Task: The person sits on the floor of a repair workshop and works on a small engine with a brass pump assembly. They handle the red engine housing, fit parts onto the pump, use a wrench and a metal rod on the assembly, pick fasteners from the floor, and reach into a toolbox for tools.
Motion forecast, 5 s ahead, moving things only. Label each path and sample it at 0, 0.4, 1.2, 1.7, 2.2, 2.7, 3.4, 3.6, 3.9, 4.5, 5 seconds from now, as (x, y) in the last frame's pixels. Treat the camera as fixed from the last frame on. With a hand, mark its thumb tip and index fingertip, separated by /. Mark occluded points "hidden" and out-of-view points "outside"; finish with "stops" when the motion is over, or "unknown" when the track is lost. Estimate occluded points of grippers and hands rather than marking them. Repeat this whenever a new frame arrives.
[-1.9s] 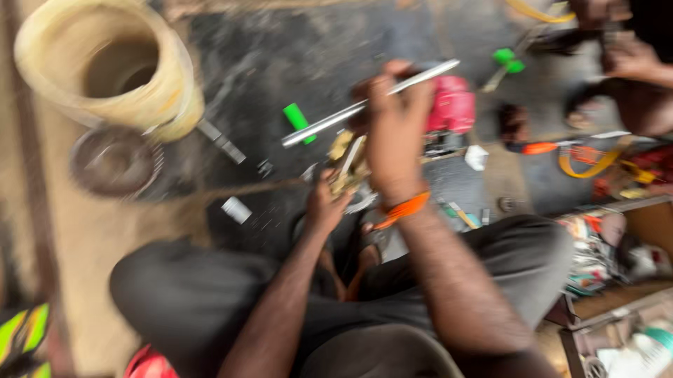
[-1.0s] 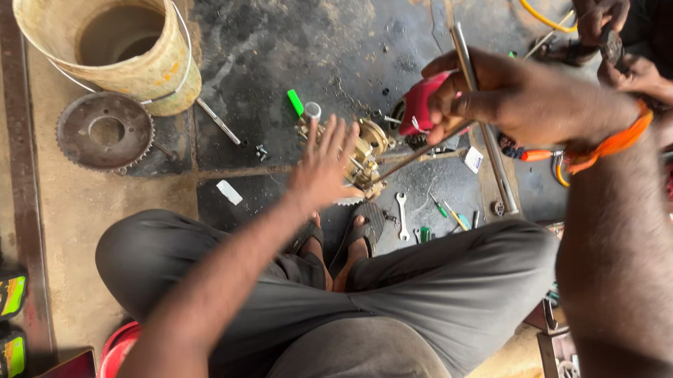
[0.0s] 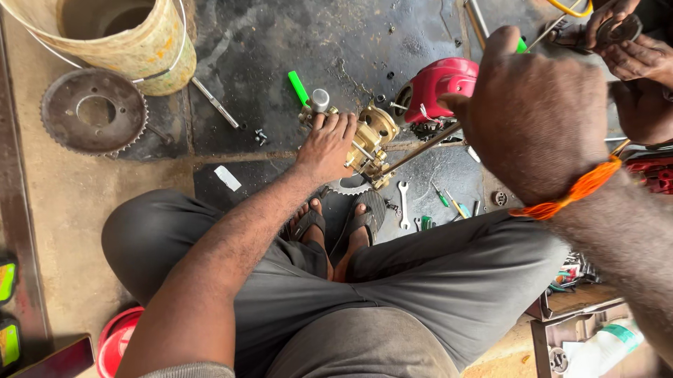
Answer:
T-handle socket wrench: (447, 133) (419, 147) (442, 147) (478, 130) (464, 146) (462, 150) (462, 147) (434, 181) (453, 155) (416, 150) (426, 161)
left hand: (346, 171)/(350, 115) (338, 171)/(357, 117) (336, 170)/(353, 113) (339, 170)/(355, 116) (339, 169)/(357, 117) (337, 168)/(355, 117) (337, 167)/(351, 120) (334, 168)/(357, 122) (332, 163)/(359, 120) (332, 169)/(354, 120) (352, 181)/(349, 149)
right hand: (441, 105)/(514, 69) (395, 136)/(428, 117) (555, 87)/(490, 98) (642, 93)/(561, 107) (572, 93)/(522, 126) (542, 102)/(514, 103) (530, 100)/(526, 89) (488, 125)/(474, 96) (485, 138)/(466, 105) (478, 107)/(466, 73) (438, 102)/(472, 73)

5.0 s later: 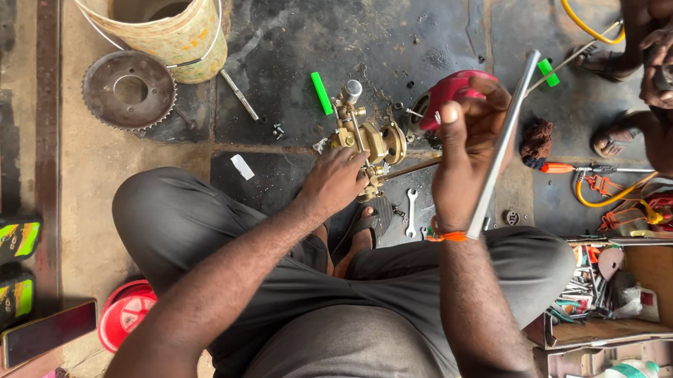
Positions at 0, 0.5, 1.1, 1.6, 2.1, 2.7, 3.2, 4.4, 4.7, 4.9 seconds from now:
T-handle socket wrench: (436, 161) (452, 147) (464, 142) (458, 177) (402, 200) (400, 211) (415, 211) (409, 221) stops
brass pump assembly: (363, 140) (362, 142) (365, 143) (364, 142) (365, 143) (365, 143) (364, 142) (369, 134) (382, 141) (384, 148)
left hand: (364, 180)/(364, 149) (365, 184)/(360, 179) (360, 185)/(358, 180) (362, 188)/(360, 180) (361, 190)/(357, 181) (361, 187)/(357, 182) (395, 180)/(357, 165) (347, 165)/(341, 139) (351, 160)/(354, 139) (351, 160)/(362, 141)
right hand: (452, 104)/(489, 80) (595, 107)/(502, 117) (609, 87)/(526, 121) (441, 145)/(436, 142) (378, 177)/(391, 182) (385, 178)/(392, 179) (409, 194)/(422, 182) (379, 156)/(387, 144) (387, 160)/(402, 151) (385, 166)/(398, 162)

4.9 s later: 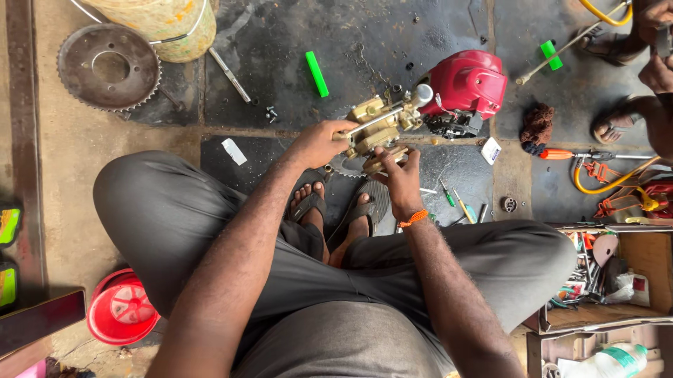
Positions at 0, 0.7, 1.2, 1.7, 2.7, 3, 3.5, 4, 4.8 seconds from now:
brass pump assembly: (381, 130) (374, 131) (372, 123) stops
left hand: (347, 143)/(358, 124) (336, 131)/(331, 111) (330, 120)/(328, 119) (325, 124)/(314, 118) (323, 122)/(308, 124) (323, 123)/(305, 121) (325, 124)/(309, 121) (327, 121)/(307, 119) (318, 122)/(302, 122)
right hand: (381, 150)/(395, 146) (385, 146)/(399, 149) (327, 150)/(338, 138) stops

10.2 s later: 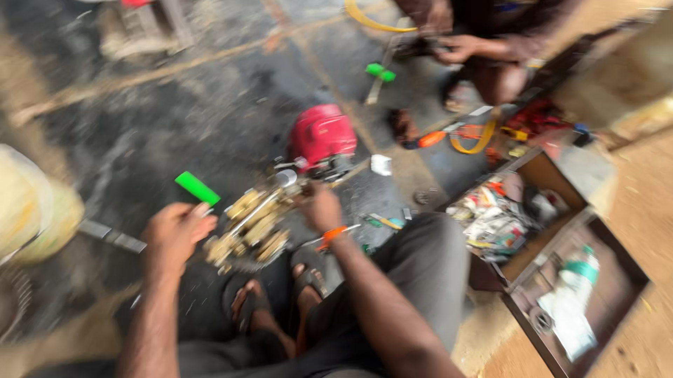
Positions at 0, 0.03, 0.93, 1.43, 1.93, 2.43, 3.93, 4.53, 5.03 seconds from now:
T-handle socket wrench: (342, 233) (342, 233) (342, 233) (336, 256) (342, 196) (280, 162) (299, 152) (293, 148) (249, 118)
brass pump assembly: (254, 223) (254, 223) (254, 223) (251, 229) (252, 227) (254, 222) (271, 222) (261, 228) (262, 231)
left hand: (203, 210)/(202, 216) (202, 207)/(206, 210) (230, 202)/(231, 208) (276, 198)/(255, 187) (298, 197)/(270, 182) (304, 211)/(270, 186) (301, 212)/(274, 197) stops
right hand: (294, 197)/(305, 191) (297, 197)/(309, 194) (324, 244)/(333, 242) (325, 222)/(341, 216) (428, 133)/(398, 162) (380, 95)/(360, 127) (339, 104)/(359, 54) (422, 58)/(375, 83) (348, 13)/(331, 58)

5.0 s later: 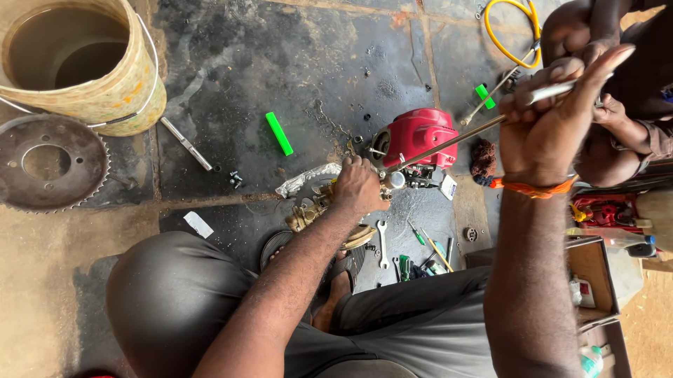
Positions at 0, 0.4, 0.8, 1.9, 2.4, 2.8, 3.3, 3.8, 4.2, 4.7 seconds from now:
T-handle socket wrench: (471, 133) (459, 130) (460, 119) (453, 128) (438, 112) (439, 113) (434, 113) (435, 130) (430, 121) (436, 126)
left hand: (385, 207)/(361, 177) (385, 206)/(362, 177) (387, 208)/(363, 176) (388, 211)/(363, 186) (386, 198)/(359, 175) (385, 196)/(355, 171) (385, 185)/(373, 157) (369, 171)/(375, 163) stops
right hand: (626, 73)/(556, 101) (577, 62)/(524, 96) (538, 37)/(521, 52) (478, 46)/(477, 3) (491, 60)/(485, 47) (480, 72)/(504, 35) (514, 52)/(477, 37) (494, 46)/(448, 50) (505, 45)/(455, 43) (500, 36)/(457, 29)

